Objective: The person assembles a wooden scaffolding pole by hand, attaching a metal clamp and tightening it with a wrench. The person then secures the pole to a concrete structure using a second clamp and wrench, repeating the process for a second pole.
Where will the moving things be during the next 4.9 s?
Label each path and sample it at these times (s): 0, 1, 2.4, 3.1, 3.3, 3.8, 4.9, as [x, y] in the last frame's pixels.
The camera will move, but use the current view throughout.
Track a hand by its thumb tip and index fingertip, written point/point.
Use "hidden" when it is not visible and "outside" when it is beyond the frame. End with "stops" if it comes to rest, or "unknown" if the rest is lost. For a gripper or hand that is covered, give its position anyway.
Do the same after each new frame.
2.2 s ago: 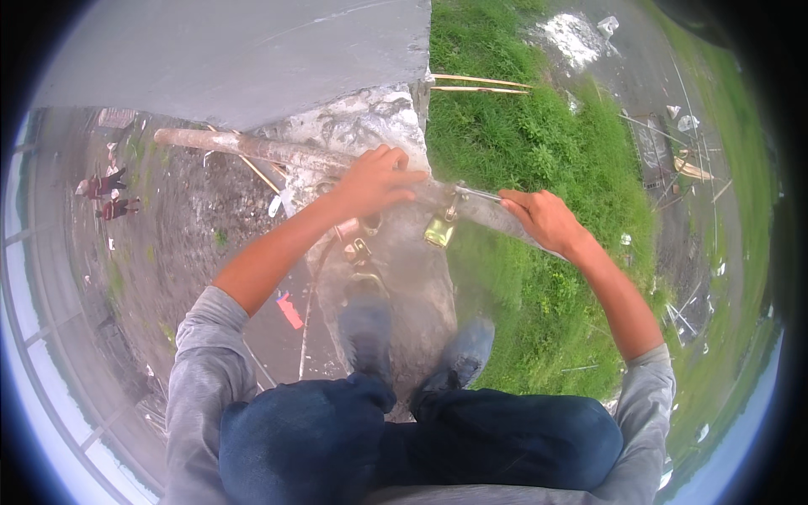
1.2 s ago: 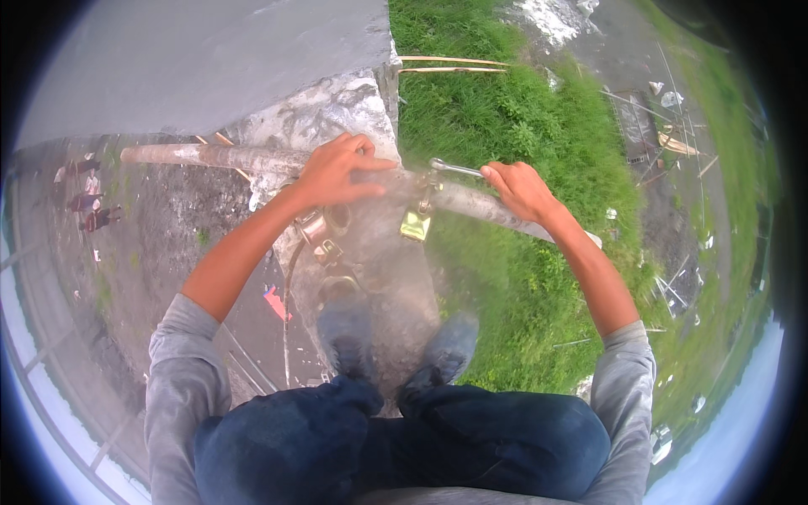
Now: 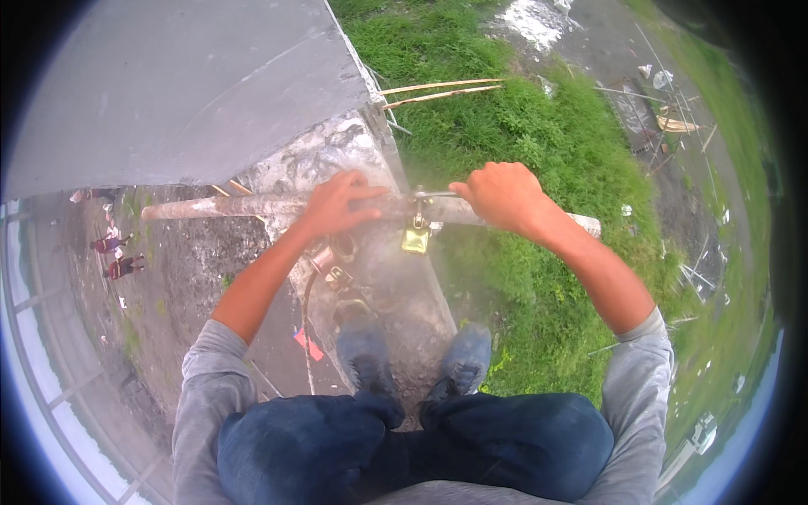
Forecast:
long paint-stained scaffolding pole: [366, 206] [372, 207] [383, 208] [423, 197] [433, 193] [376, 207] [373, 210]
silver wrench: [449, 194] [451, 194] hidden hidden hidden [369, 201] [373, 196]
brass-coloured scaffold clamp: [418, 226] [417, 228] hidden hidden hidden [389, 220] [408, 230]
left hand: [378, 217]/[384, 192] [378, 218]/[381, 192] [372, 209]/[366, 193] [369, 187]/[372, 171] [360, 189]/[364, 172] [335, 211]/[340, 204] [340, 201]/[358, 190]
right hand: [455, 193]/[488, 204] [459, 195]/[479, 202] [375, 203]/[377, 202] [338, 189]/[337, 167] [347, 186]/[344, 160] [414, 232]/[416, 202] [454, 227]/[451, 212]

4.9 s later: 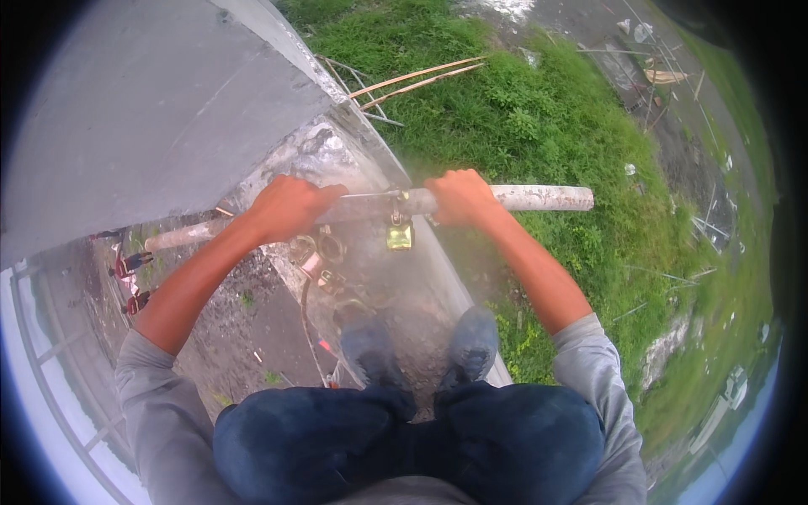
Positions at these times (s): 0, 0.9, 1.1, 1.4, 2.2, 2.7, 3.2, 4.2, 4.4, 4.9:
long paint-stained scaffolding pole: [360, 208] [365, 203] [350, 204] [354, 205] [340, 206] [344, 202] [355, 206] [362, 204] [355, 207] [362, 207]
silver wrench: [353, 196] hidden hidden hidden [338, 196] [342, 159] [374, 191] hidden hidden [354, 191]
left hand: [322, 206]/[338, 192] [347, 211]/[359, 201] [383, 214]/[380, 218] [341, 201]/[355, 191] [310, 196]/[328, 189] [320, 173]/[335, 158] [340, 207]/[363, 190] [333, 207]/[342, 201] [327, 205]/[328, 201] [335, 198]/[325, 191]

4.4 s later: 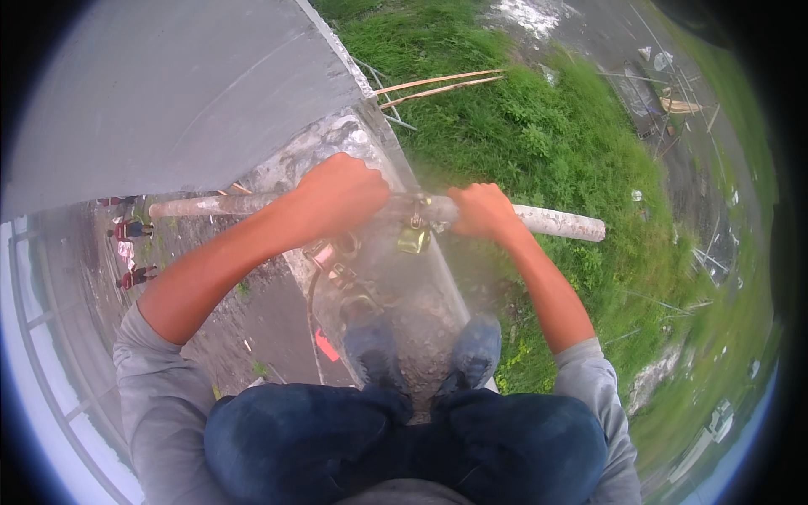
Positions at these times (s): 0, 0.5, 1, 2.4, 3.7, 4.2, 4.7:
silver wrench: hidden [375, 191] [371, 168] [377, 194] [373, 186] [391, 196] [386, 197]
left hand: [349, 202]/[351, 199] [355, 196]/[346, 188] [348, 177]/[352, 173] [349, 197]/[341, 191] [352, 192]/[346, 187] [354, 214]/[356, 211] [352, 211]/[341, 213]

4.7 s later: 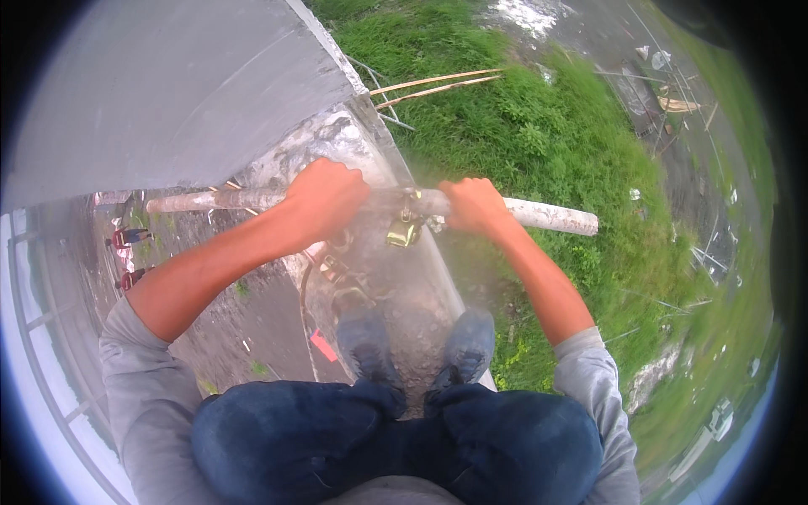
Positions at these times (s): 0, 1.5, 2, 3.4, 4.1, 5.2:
silver wrench: [376, 191] hidden hidden [360, 147] hidden [381, 191]
left hand: [343, 204]/[333, 206] [374, 196]/[338, 202] [337, 203]/[333, 207] [343, 167]/[326, 169] [356, 205]/[355, 204] [341, 194]/[335, 192]

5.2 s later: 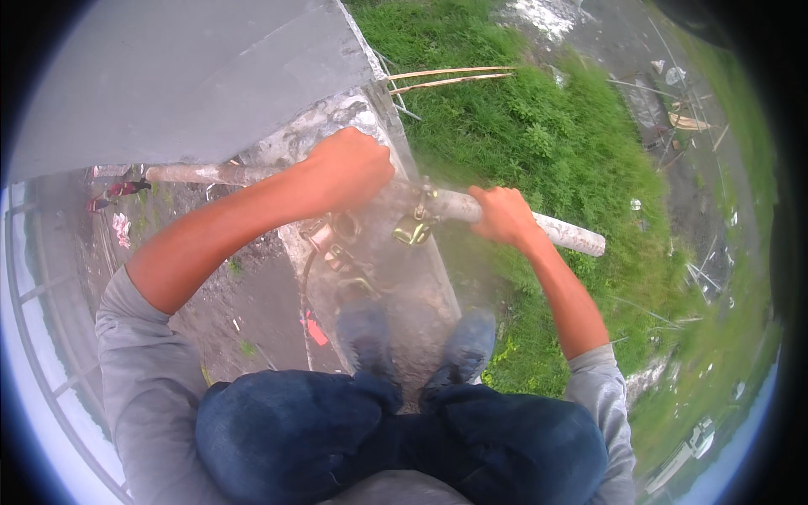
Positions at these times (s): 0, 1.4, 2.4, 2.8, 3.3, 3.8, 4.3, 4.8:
silver wrench: [396, 182] [385, 169] [394, 157] [395, 164] [397, 174] [398, 183] [389, 183] [396, 185]
left hand: [354, 181]/[349, 179] [371, 172]/[341, 161] [368, 168]/[363, 164] [374, 193]/[389, 181] [367, 189]/[401, 173] [360, 187]/[368, 176] [364, 198]/[345, 192] [347, 188]/[346, 188]

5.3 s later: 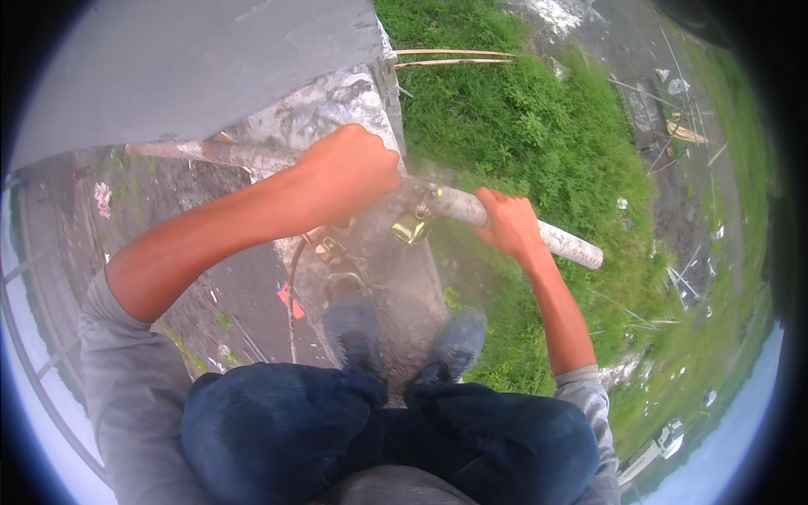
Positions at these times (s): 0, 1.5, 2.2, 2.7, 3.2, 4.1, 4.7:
long paint-stained scaffolding pole: [385, 186] [376, 178] [376, 183] [357, 172] [369, 175] [319, 152] [327, 165]
silver wrench: [407, 178] [378, 174] [379, 172] [385, 163] [391, 164] [371, 93] [197, 199]
brass-coloured scaffold clamp: [417, 216] [414, 204] [414, 211] [421, 204] [427, 203] [442, 195] [438, 196]
left hand: [349, 181]/[348, 183] [365, 181]/[323, 181] [352, 176]/[325, 175] [380, 172]/[338, 162] [380, 168]/[347, 160] [367, 110]/[346, 147] [197, 171]/[215, 169]
right hand: [478, 224]/[484, 201] [473, 220]/[481, 201] [478, 222]/[482, 201] [482, 219]/[481, 192] [482, 221]/[485, 196] [495, 217]/[499, 193] [504, 203]/[502, 176]

